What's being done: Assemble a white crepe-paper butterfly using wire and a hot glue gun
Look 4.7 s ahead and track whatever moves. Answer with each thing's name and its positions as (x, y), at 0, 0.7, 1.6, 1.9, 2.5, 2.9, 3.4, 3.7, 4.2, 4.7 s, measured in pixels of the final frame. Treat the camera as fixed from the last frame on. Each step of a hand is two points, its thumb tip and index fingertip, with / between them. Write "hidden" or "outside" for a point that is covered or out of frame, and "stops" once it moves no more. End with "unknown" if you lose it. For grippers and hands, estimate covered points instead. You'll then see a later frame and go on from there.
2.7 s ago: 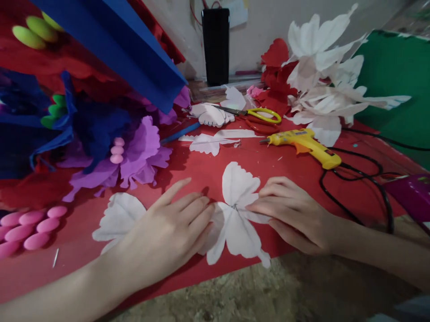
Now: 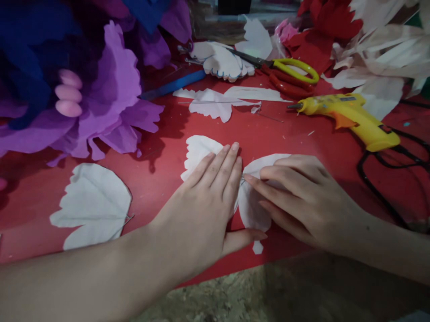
white crepe-paper butterfly: (242, 185) (245, 185) (246, 185) (246, 185) (245, 184) (246, 185) (245, 184) (245, 183) (251, 187) (248, 186)
yellow hot glue gun: (345, 114) (345, 114) (336, 112) (354, 112) (354, 112) (354, 112) (354, 112) (354, 112) (337, 111) (362, 97)
left hand: (266, 233)/(243, 163) (271, 235)/(243, 162) (241, 194)/(245, 159) stops
right hand: (264, 203)/(244, 183) (270, 202)/(251, 185) (336, 126)/(348, 118) (320, 154)/(295, 140) (268, 205)/(246, 179) (266, 207)/(245, 179) (268, 204)/(245, 179) (271, 207)/(248, 180) (355, 129)/(358, 127) (364, 119)/(373, 108)

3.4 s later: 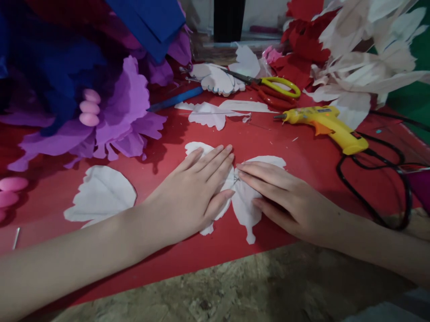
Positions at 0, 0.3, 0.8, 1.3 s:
yellow hot glue gun: (324, 123) (324, 123) (317, 121) (334, 109)
left hand: (233, 192)/(235, 159) (232, 191)/(234, 159) (237, 195)/(250, 168) (237, 201)/(245, 167)
right hand: (256, 199)/(236, 178) (258, 202)/(238, 179) (333, 136)/(336, 134) (336, 127)/(344, 118)

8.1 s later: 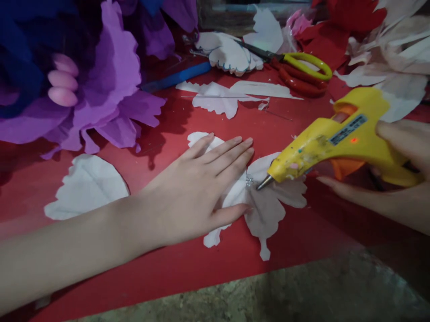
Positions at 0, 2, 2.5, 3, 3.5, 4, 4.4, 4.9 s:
white crepe-paper butterfly: (249, 188) (246, 184) (243, 182) (241, 188) (233, 187) stops
white crepe-paper wing: (89, 188) hidden hidden (214, 244) (352, 217) (287, 208) (273, 193) (267, 191)
yellow hot glue gun: (341, 140) (349, 119) stops
right hand: (319, 178)/(349, 147) (341, 150)/(337, 130) (306, 191)/(275, 182) (321, 185)/(290, 174) unknown

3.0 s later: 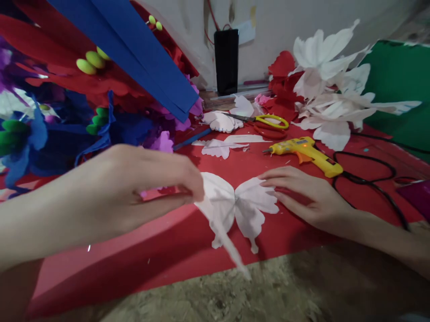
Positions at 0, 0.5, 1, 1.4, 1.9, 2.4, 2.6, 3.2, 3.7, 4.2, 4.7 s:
white crepe-paper wing: (216, 219) (275, 202) (261, 209) (254, 202) (254, 203) (254, 204) (253, 204) (248, 208) (245, 212) (244, 214) (248, 204)
left hand: (203, 191)/(204, 198) (249, 197)/(262, 194) (242, 260)/(247, 246) (234, 246)/(246, 238) (238, 240)/(245, 236) (236, 258)/(250, 243) (238, 241)/(248, 235) (226, 207)/(235, 192) (225, 213)/(232, 198) (224, 216)/(232, 198) (223, 211)/(230, 199)
right hand: (275, 192)/(260, 189) (261, 183)/(249, 173) (259, 189)/(264, 186) (257, 176)/(262, 183) (256, 176)/(259, 182) (256, 176)/(257, 179) (255, 176)/(257, 179) (250, 206)/(242, 184) (219, 234)/(235, 182) (220, 239)/(234, 183) (249, 231)/(248, 194)

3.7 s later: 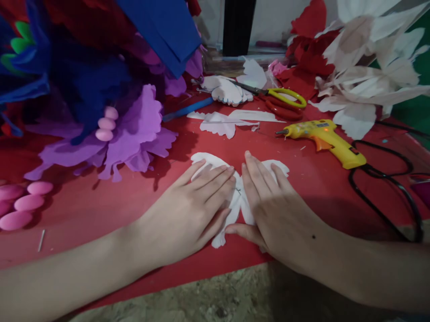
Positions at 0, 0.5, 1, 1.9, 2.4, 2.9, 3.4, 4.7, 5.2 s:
white crepe-paper butterfly: (239, 191) (239, 192) (239, 192) (251, 203) (251, 201) (251, 203) (249, 203) stops
white crepe-paper wing: (249, 204) (248, 206) (259, 197) (229, 168) (230, 167) (231, 167) (236, 166) hidden hidden
left hand: (229, 207)/(236, 187) (228, 210)/(235, 188) (229, 206)/(234, 189) (248, 249)/(258, 209) (249, 254)/(256, 207) (241, 262)/(259, 208) (246, 263)/(264, 204) (257, 214)/(256, 163) (260, 228)/(256, 169)
right hand: (217, 229)/(240, 169) (220, 235)/(239, 169) (261, 231)/(260, 184) (282, 200)/(255, 192) (281, 202)/(256, 195) (284, 206)/(261, 196) (288, 207)/(264, 200) (289, 201)/(268, 198) (287, 204)/(264, 199)

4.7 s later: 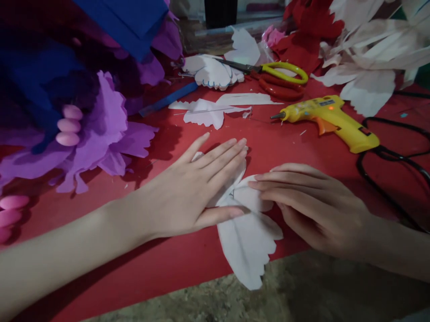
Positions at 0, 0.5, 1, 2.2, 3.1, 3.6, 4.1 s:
yellow hot glue gun: (332, 117) (332, 117) (332, 117) (332, 117) (322, 115) (320, 114) (336, 100)
left hand: (245, 217)/(247, 156) (251, 231)/(248, 162) (230, 196)/(247, 162) (250, 215)/(247, 160) (257, 219)/(251, 165) (243, 218)/(232, 167) (231, 218)/(248, 180)
right hand: (283, 200)/(259, 197) (281, 204)/(255, 199) (273, 213)/(239, 197) (284, 184)/(263, 174) (346, 127)/(344, 113) (330, 129)/(333, 123) (339, 130)/(342, 109)

